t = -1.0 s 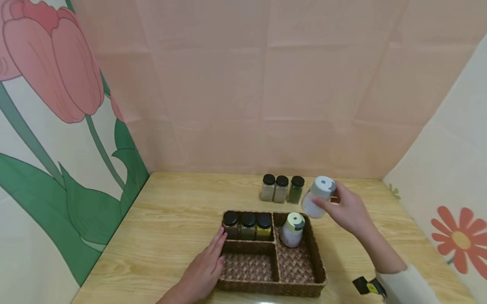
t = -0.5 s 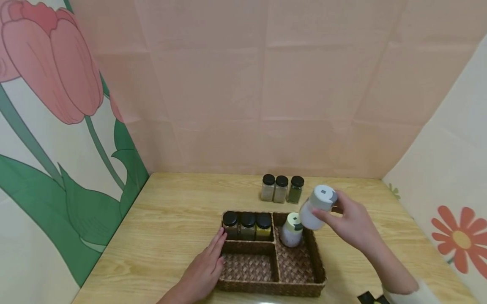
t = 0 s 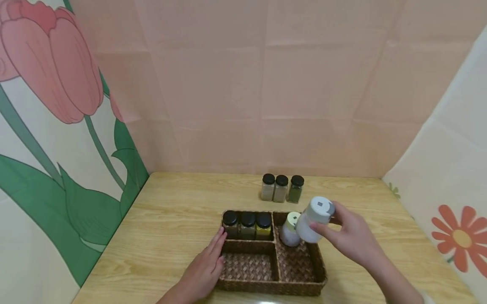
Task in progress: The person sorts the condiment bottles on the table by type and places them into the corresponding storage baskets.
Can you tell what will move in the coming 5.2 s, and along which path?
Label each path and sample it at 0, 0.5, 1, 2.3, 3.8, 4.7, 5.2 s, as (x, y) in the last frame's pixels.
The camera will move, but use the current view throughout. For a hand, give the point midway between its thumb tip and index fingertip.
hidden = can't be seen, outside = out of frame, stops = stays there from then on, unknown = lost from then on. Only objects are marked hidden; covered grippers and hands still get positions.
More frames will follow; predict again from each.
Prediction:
glass shaker with pale blue lid: (314, 220) (311, 230) (308, 240) (298, 254) stops
right hand: (326, 213) (321, 223) (318, 232) (306, 252) (307, 254) (323, 216) (324, 200)

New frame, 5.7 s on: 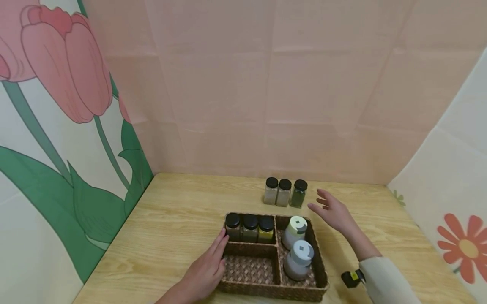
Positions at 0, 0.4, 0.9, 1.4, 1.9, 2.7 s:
right hand: (326, 196) (322, 192) (317, 188) (314, 187) stops

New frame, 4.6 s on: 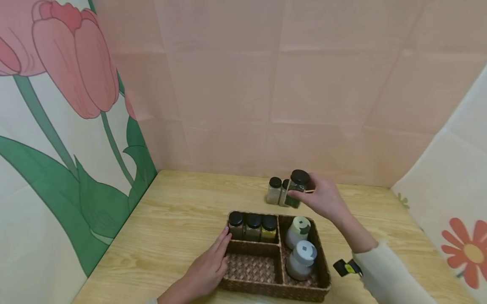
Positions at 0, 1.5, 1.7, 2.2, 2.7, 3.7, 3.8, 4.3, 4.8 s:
black-lidded jar of green herbs: (296, 189) (261, 229) (256, 234) (247, 244) (242, 252) (240, 257) stops
right hand: (305, 185) (268, 223) (263, 233) (255, 243) (250, 250) (251, 258) stops

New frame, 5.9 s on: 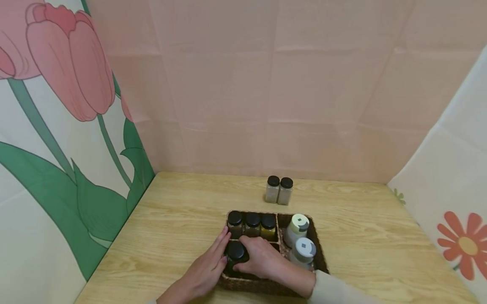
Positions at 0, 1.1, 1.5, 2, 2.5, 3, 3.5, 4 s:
right hand: (247, 259) (259, 229) (270, 219) (285, 206) (300, 195) (307, 192) stops

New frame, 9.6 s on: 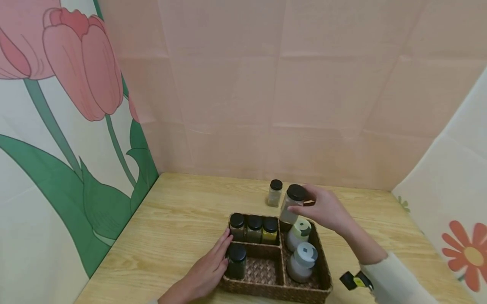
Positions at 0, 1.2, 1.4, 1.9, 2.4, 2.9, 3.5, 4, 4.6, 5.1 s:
black-lidded jar of beige powder: (293, 204) (273, 235) (269, 241) (264, 248) (259, 256) (257, 260) stops
right hand: (304, 204) (282, 232) (279, 235) (271, 244) (268, 256) (266, 262) stops

